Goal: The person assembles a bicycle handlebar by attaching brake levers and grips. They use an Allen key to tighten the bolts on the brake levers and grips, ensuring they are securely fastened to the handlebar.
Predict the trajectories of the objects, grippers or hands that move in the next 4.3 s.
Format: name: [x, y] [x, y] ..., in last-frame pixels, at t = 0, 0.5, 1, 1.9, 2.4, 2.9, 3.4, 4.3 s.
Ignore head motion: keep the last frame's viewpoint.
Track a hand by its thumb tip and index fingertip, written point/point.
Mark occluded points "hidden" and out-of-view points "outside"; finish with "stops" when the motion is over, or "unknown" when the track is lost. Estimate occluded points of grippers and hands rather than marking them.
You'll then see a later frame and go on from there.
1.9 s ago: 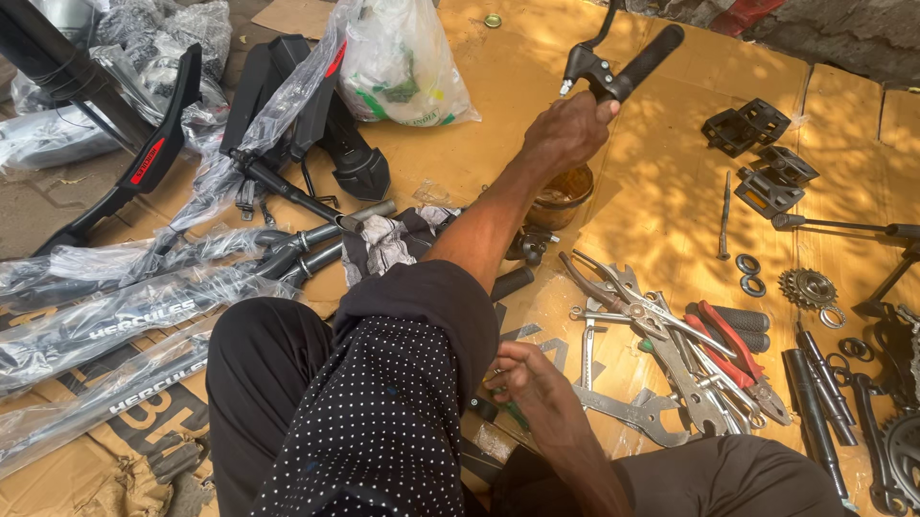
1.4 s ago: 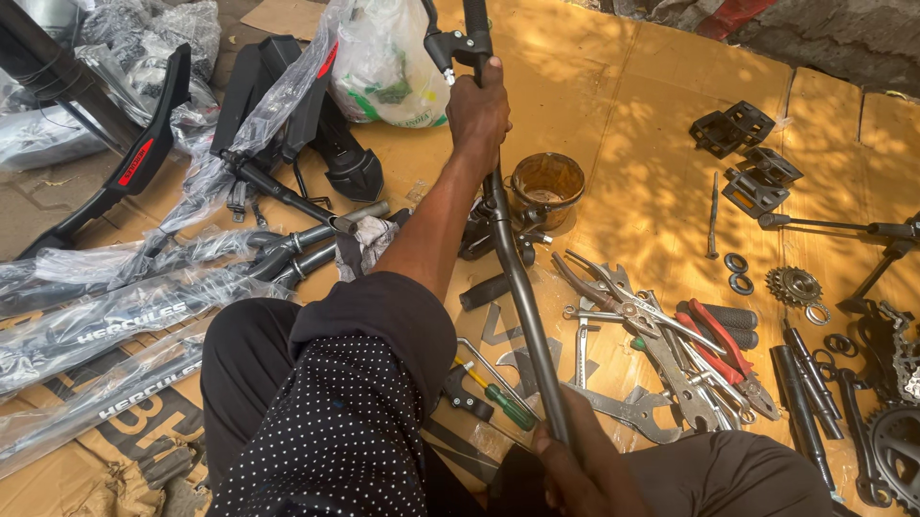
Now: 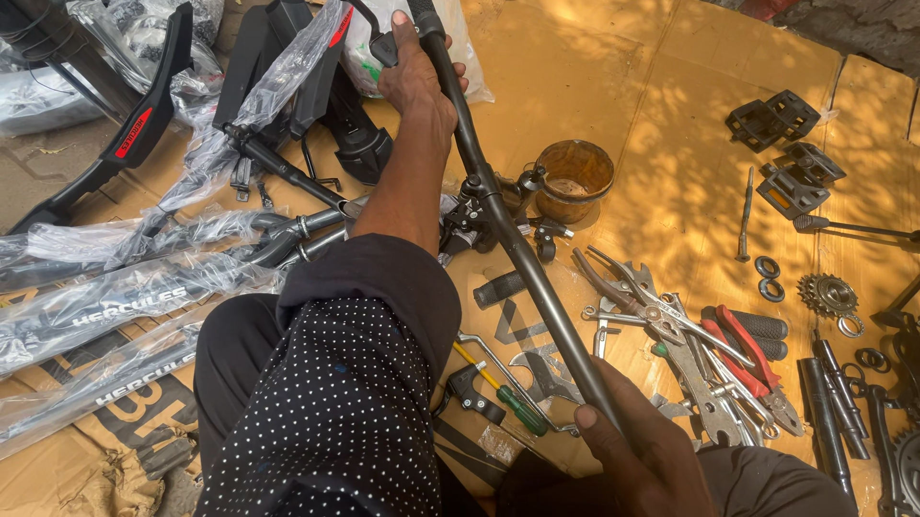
black bicycle handlebar: [492, 208] [533, 213] [553, 213] [516, 233] [518, 221] [518, 203] [509, 202] [519, 200]
black brake lever: [469, 391] [469, 391] [469, 391] [469, 391] [469, 391] [463, 404] [696, 375] [908, 173]
left hand: [395, 10]/[439, 45] [423, 69]/[458, 89] [471, 124]/[440, 147] [456, 167]/[459, 171] [711, 341]/[689, 271] [625, 236]/[641, 229] [636, 237]/[614, 231] [650, 220]/[648, 217]
right hand: [582, 409]/[589, 362] [716, 430]/[721, 374] [751, 402]/[750, 344] [698, 363]/[704, 328] [757, 269]/[805, 231] [461, 443]/[473, 385] [700, 424]/[692, 360] [816, 145]/[794, 168]

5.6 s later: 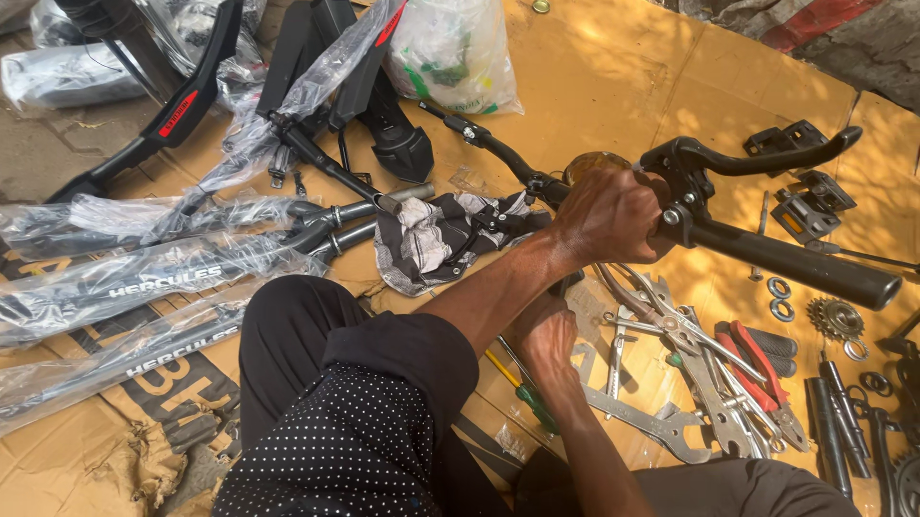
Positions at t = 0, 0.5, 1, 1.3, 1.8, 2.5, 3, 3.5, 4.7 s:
black brake lever: [693, 165] [683, 163] [695, 164] [690, 164] [685, 163] [685, 160] [692, 156] [708, 158] [724, 158]
black textured rubber grip: hidden [622, 370] [748, 375] [903, 369] outside [914, 291] [901, 285] [897, 278] [787, 213]
left hand: [659, 232]/[633, 224] [658, 223]/[625, 223] [666, 224]/[633, 226] [669, 222]/[633, 223] [662, 221]/[628, 221] [663, 221]/[630, 217] [661, 218]/[633, 217] [665, 219]/[646, 216] [671, 203]/[653, 208]
right hand: [510, 307]/[525, 305] [622, 406]/[614, 365] [739, 392]/[748, 350] [878, 389]/[909, 368] [916, 333]/outside [880, 321]/[901, 305] [872, 314]/[894, 304] [843, 302]/[874, 294] [742, 272]/[791, 261]

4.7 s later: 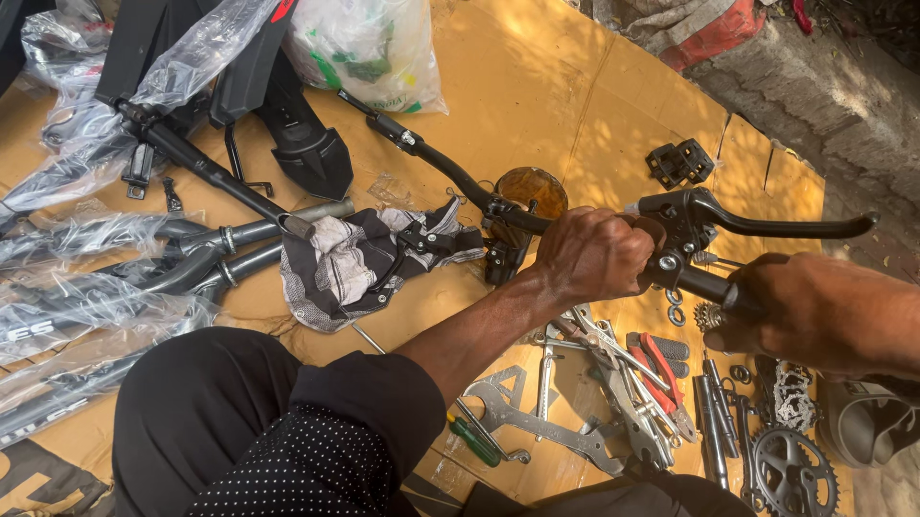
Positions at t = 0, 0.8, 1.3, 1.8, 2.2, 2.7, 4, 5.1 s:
black bicycle handlebar: [517, 218] [513, 222] [508, 219] [505, 221] [507, 228] [527, 206] [630, 341] [555, 280]
black brake lever: [697, 215] [702, 229] [673, 222] [677, 235] [677, 233] [698, 210] [560, 176] [360, 164]
black textured rubber grip: [783, 310] [802, 349] [740, 317] [759, 334] [741, 323] [742, 307] [434, 166] [227, 217]
left hand: [637, 254]/[618, 260] [645, 269]/[624, 275] [628, 260]/[622, 260] [623, 260]/[630, 261] [625, 258]/[614, 270] [630, 255]/[630, 250] [592, 259]/[586, 242] [337, 153]/[371, 185]
right hand: [707, 340]/[751, 329] [679, 324]/[680, 341] [779, 347]/[785, 301] [696, 346]/[764, 367] [729, 339]/[737, 332] [700, 331]/[720, 272] [691, 421]/[759, 358] [695, 323]/[750, 236]

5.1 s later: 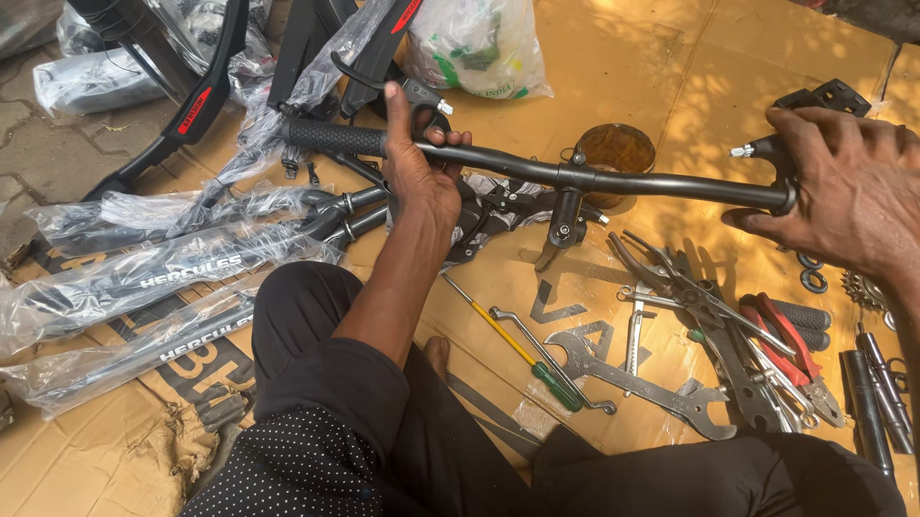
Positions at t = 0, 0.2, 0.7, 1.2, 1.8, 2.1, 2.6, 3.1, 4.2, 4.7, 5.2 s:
black bicycle handlebar: [575, 178] [581, 178] [589, 183] [590, 178] [610, 180] [609, 180] [580, 204] [571, 201] [549, 189] stops
black brake lever: [414, 98] [420, 91] [429, 108] [430, 104] [455, 96] [453, 98] [477, 64] [475, 63] stops
black textured rubber grip: [338, 138] [343, 130] [341, 132] [337, 135] [362, 126] [358, 133] [380, 77] [383, 73] [384, 82] [390, 83] [394, 88]
silver T-handle Allen key wrench: hidden hidden hidden hidden hidden hidden hidden [694, 291] [542, 79] [534, 87] [513, 89]
left hand: [397, 88]/[425, 116] [396, 87]/[429, 118] [380, 94]/[429, 110] [401, 100]/[426, 110] [427, 93]/[450, 96] [431, 102]/[449, 107] [464, 66]/[475, 69] [451, 57]/[488, 77] [435, 59]/[484, 88] [450, 67]/[482, 87] [462, 85]/[476, 75]
right hand: [733, 218]/[783, 124] [775, 217]/[821, 151] [795, 233]/[813, 160] [829, 309]/[847, 301] [737, 369]/[748, 374] [760, 373]/[773, 372] [785, 374]/[788, 383] [696, 306]/[705, 279] [547, 77]/[565, 71] [543, 86]/[547, 62] [509, 117]/[510, 49]

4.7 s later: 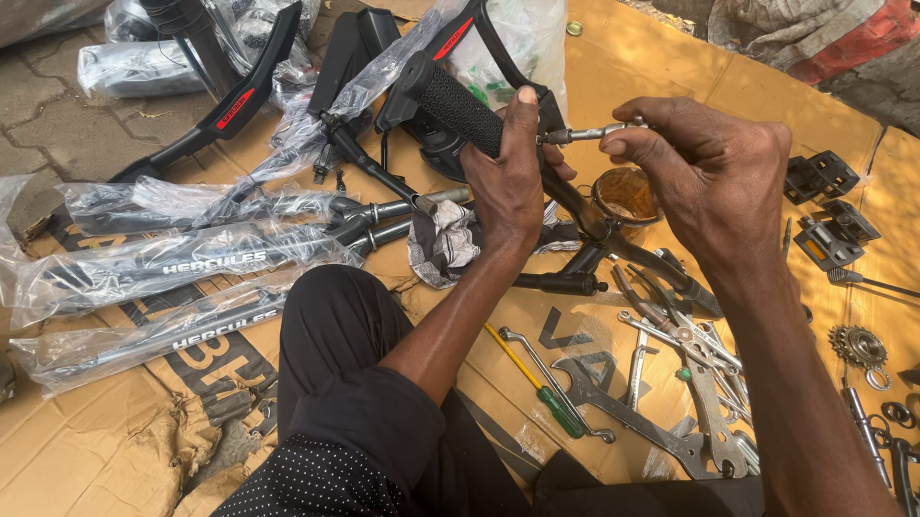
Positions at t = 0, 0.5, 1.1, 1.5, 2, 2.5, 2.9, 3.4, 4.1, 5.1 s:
silver T-handle Allen key wrench: [607, 131] [598, 132] [617, 135] [617, 133] [608, 133] [618, 120] [615, 127] [624, 121] [609, 123] [736, 171]
left hand: [522, 100]/[540, 121] [525, 117]/[535, 109] [526, 114]/[532, 103] [529, 124]/[529, 109] [522, 120]/[522, 107] [524, 107]/[531, 100] [537, 111]/[538, 100] [534, 115]/[530, 102] [529, 117]/[526, 103] [524, 114]/[531, 101]
right hand: [617, 131]/[622, 109] [591, 158]/[600, 94] [642, 167]/[649, 166] [589, 208]/[641, 135] [644, 56]/[621, 78] [619, 235]/[626, 210] [661, 242]/[644, 113] [638, 32]/[618, 77] [606, 134]/[651, 102] [779, 171]/[760, 174]

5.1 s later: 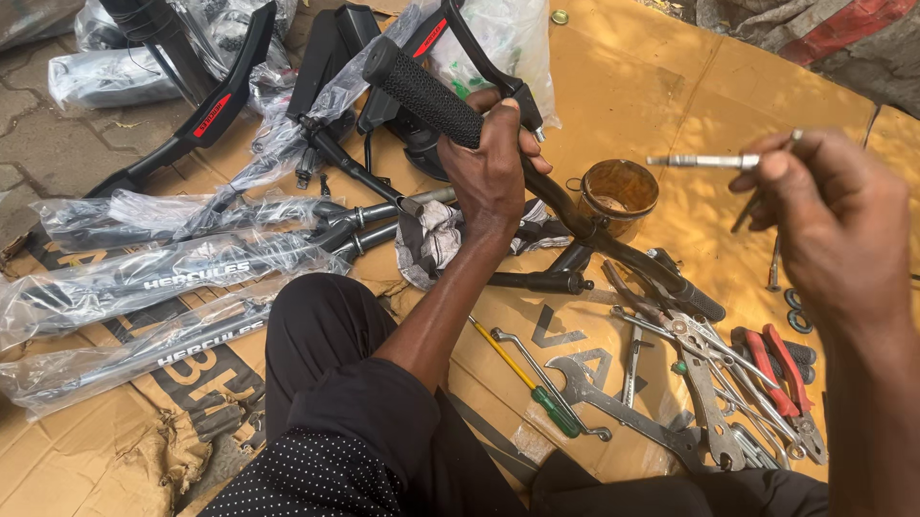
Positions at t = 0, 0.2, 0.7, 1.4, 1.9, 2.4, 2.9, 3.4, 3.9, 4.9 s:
silver T-handle Allen key wrench: [726, 161] [734, 261] [731, 265] [727, 252] [736, 262] [738, 278] [749, 286] [741, 284] stops
right hand: [770, 159]/[751, 163] [753, 258]/[752, 254] [746, 259]/[742, 255] [739, 250]/[728, 236] [749, 273]/[753, 257] [750, 270]/[760, 274] [752, 298]/[760, 281] [759, 291]/[762, 289] [760, 269]/[763, 278] [771, 250]/[753, 258]

